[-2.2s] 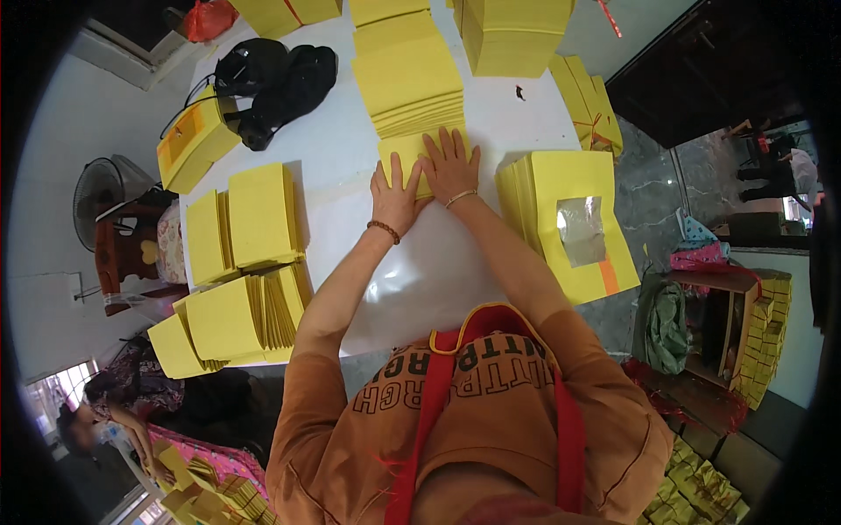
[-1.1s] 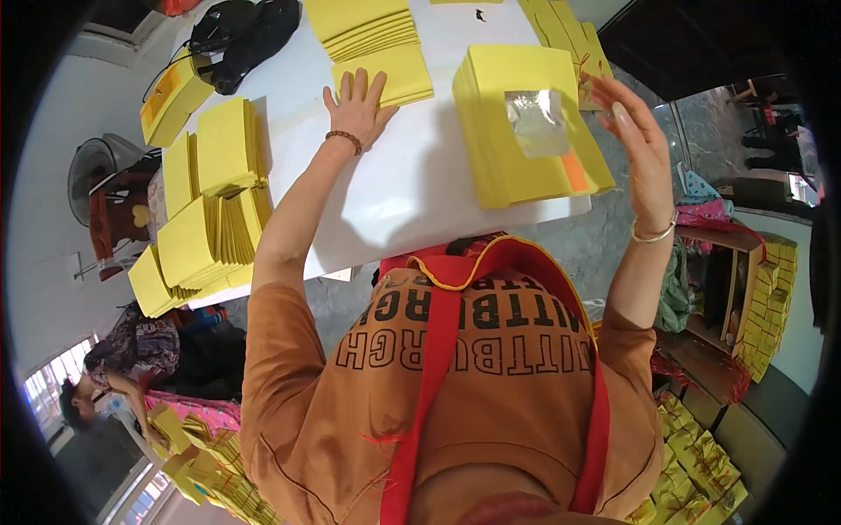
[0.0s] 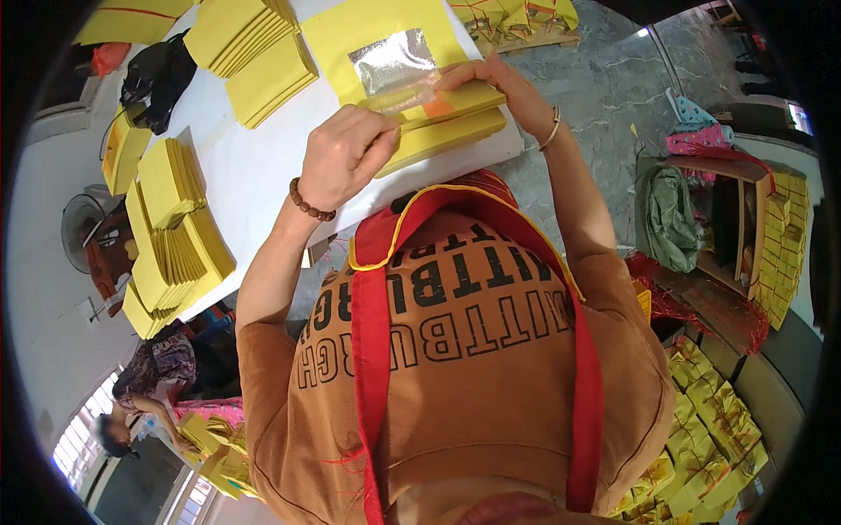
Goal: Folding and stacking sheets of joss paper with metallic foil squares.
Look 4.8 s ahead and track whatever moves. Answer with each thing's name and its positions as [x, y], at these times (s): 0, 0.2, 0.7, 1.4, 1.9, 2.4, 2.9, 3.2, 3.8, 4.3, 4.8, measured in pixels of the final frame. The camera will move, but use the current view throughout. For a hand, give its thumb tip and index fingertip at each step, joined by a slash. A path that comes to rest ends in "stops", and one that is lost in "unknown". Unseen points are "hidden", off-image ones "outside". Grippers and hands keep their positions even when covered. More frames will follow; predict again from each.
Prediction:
yellow joss paper bunch with foil square: [394, 64] [394, 64] [394, 60] [389, 52] [258, 182] [303, 199] [301, 184] [303, 173] stops
left hand: [391, 136]/[391, 129] [386, 131]/[385, 127] [377, 111]/[376, 110] [369, 111]/[375, 82] [260, 217]/[250, 211] [292, 234]/[295, 218] [288, 221]/[290, 209] [285, 203]/[286, 197] [275, 191]/[276, 195] [275, 187]/[261, 183] [322, 187]/[310, 155]
right hand: [488, 51]/[445, 92] [491, 52]/[446, 93] [458, 79]/[442, 77] [448, 66]/[435, 49] [305, 189]/[288, 187] [341, 210]/[326, 204] [340, 206]/[326, 193] [329, 188]/[335, 175] [319, 176]/[321, 147] [324, 176]/[327, 153] [324, 178]/[326, 154]

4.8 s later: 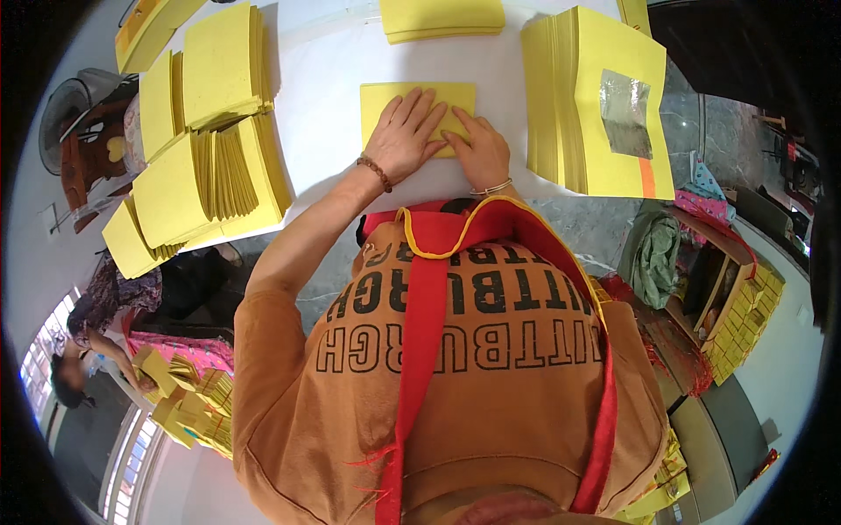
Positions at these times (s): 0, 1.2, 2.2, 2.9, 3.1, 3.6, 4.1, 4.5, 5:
yellow joss paper bunch with foil square: [418, 119] [419, 117] [435, 90] outside outside outside outside outside outside
left hand: [439, 142]/[444, 104] [419, 150]/[424, 109] [398, 118]/[431, 86] [432, 10]/outside [429, 20]/outside [445, 33]/[463, 5] [445, 37]/[465, 5] [442, 28]/outside [606, 189]/[626, 165]
right hand: [447, 135]/[456, 110] [410, 187]/[407, 143] [501, 132]/[503, 102] [457, 75]/[481, 45] [456, 58]/[477, 31] [470, 40]/[490, 16] [442, 42]/[484, 15] [594, 172]/[598, 121] [696, 160]/[644, 145]

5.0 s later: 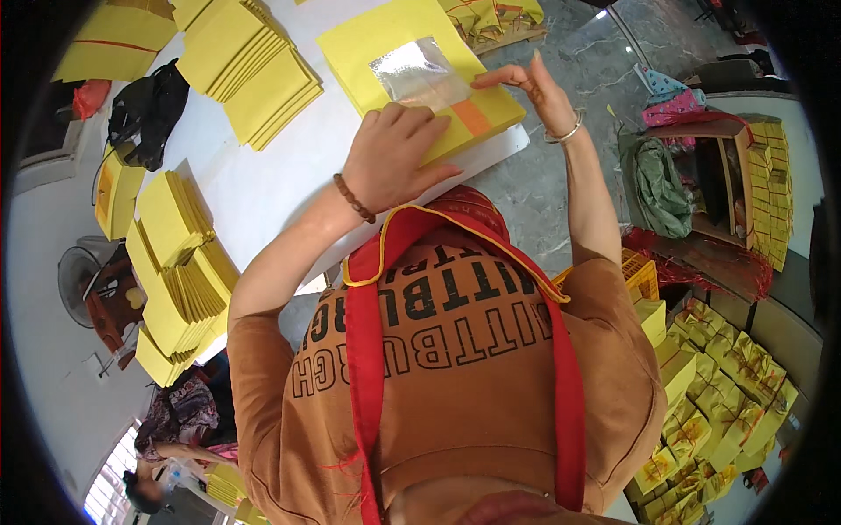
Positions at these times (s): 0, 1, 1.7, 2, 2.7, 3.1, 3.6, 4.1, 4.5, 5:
yellow joss paper bunch with foil square: [418, 76] [419, 74] [411, 69] [408, 64] [275, 184] [319, 210] [327, 215] [311, 191] stops
left hand: [444, 157]/[444, 122] [429, 121]/[425, 119] [404, 128]/[411, 107] [391, 108]/[394, 103] [271, 230]/[261, 218] [313, 250]/[311, 236] [318, 254]/[318, 240] [295, 220]/[295, 214] [292, 212]/[281, 203] [294, 215]/[266, 200]
right hand: [531, 55]/[480, 88] [534, 62]/[482, 95] [488, 82]/[477, 73] [477, 83]/[460, 61] [343, 182]/[323, 177] [367, 215]/[357, 210] [374, 215]/[349, 215] [337, 193]/[348, 180] [338, 185]/[336, 160] [338, 184]/[337, 163]

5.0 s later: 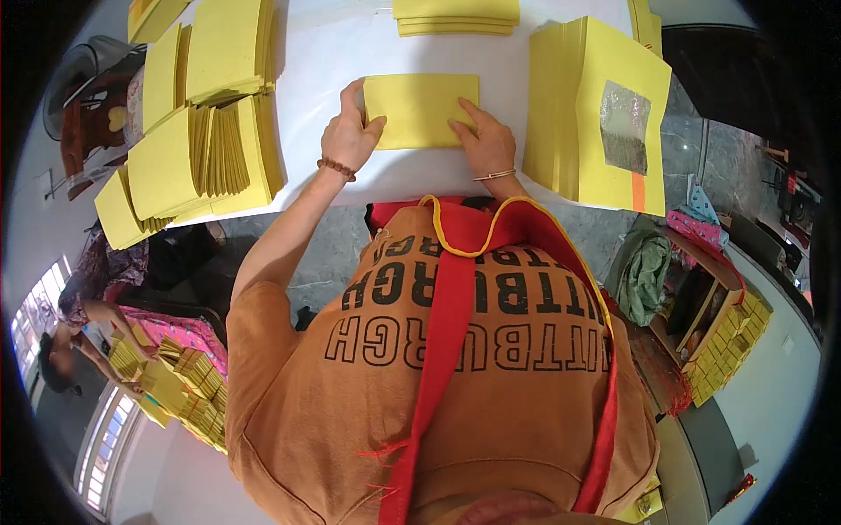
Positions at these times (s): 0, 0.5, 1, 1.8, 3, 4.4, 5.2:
yellow joss paper bunch with foil square: [422, 112] [422, 112] [419, 113] [419, 110] [440, 56] outside outside
left hand: [381, 121]/[357, 85] [383, 110]/[361, 75] [448, 137]/[449, 92] [412, 101]/[414, 68] [408, 83]/[437, 47] [453, 2]/outside [588, 192]/[611, 177]
right hand: [452, 123]/[461, 102] [453, 124]/[462, 100] [455, 125]/[462, 106] [412, 185]/[409, 144] [493, 143]/[497, 106] [559, 250]/[543, 182] [683, 172]/[631, 162]

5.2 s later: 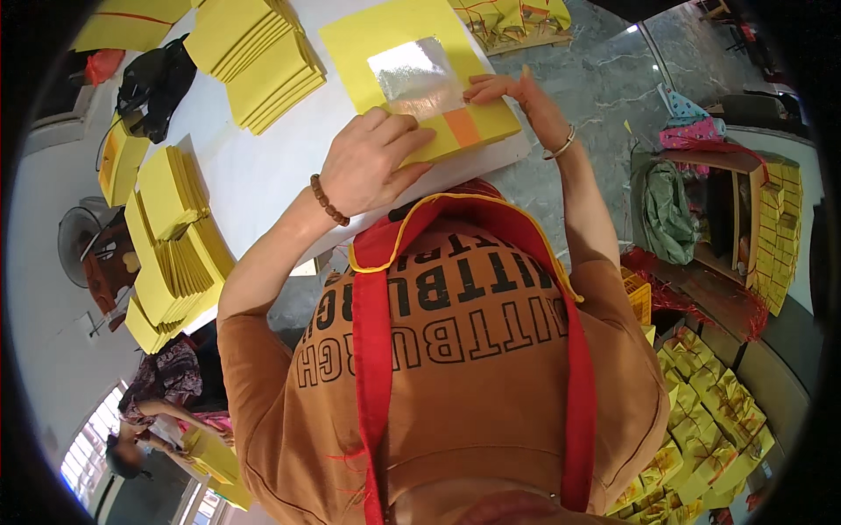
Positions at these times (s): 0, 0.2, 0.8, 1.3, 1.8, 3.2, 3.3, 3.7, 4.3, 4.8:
yellow joss paper bunch with foil square: [415, 76] [416, 78] [414, 77] [414, 74] [412, 71] [309, 192] [309, 188] [307, 184] stops
left hand: [419, 165]/[429, 135] [419, 149]/[419, 137] [406, 133]/[404, 135] [401, 118]/[404, 126] [378, 130]/[395, 105] [291, 228]/[292, 222] [284, 215]/[286, 213] [281, 199]/[282, 203] [278, 191]/[272, 190] [337, 194]/[320, 159]
right hand: [526, 69]/[476, 104] [527, 68]/[478, 105] [524, 70]/[476, 104] [501, 86]/[471, 94] [482, 95]/[467, 74] [349, 208]/[338, 193] [347, 206]/[340, 189] [335, 185]/[337, 154] [330, 181]/[332, 152] [329, 182]/[330, 153]

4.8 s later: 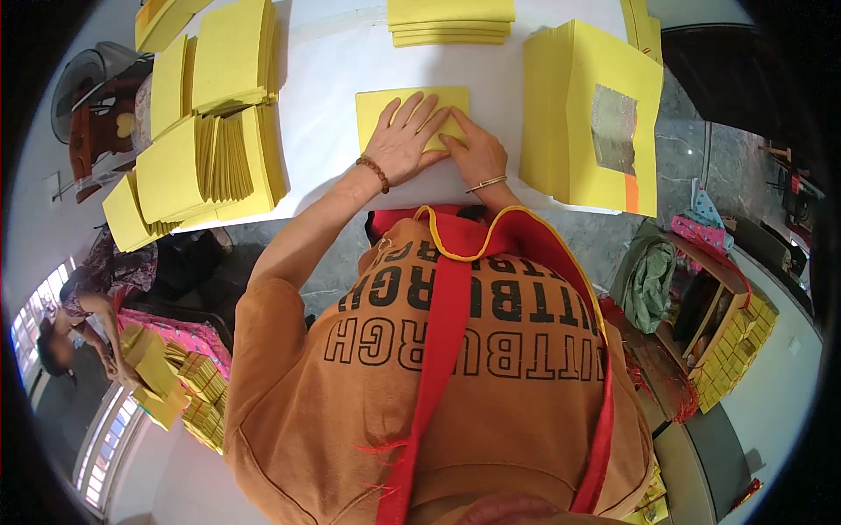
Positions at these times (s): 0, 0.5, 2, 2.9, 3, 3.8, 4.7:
yellow joss paper bunch with foil square: [413, 119] [411, 119] [437, 18] outside stops
left hand: [442, 151]/[446, 108] [429, 147]/[439, 113] [382, 61]/[410, 20] [430, 28]/outside [428, 29]/outside [572, 196]/[597, 170] [579, 157]/[570, 154]
right hand: [441, 136]/[453, 107] [399, 161]/[406, 118] [470, 128]/[476, 101] [445, 166]/[438, 131] [443, 181]/[429, 145] [662, 171]/[630, 156] [672, 170]/[627, 158]

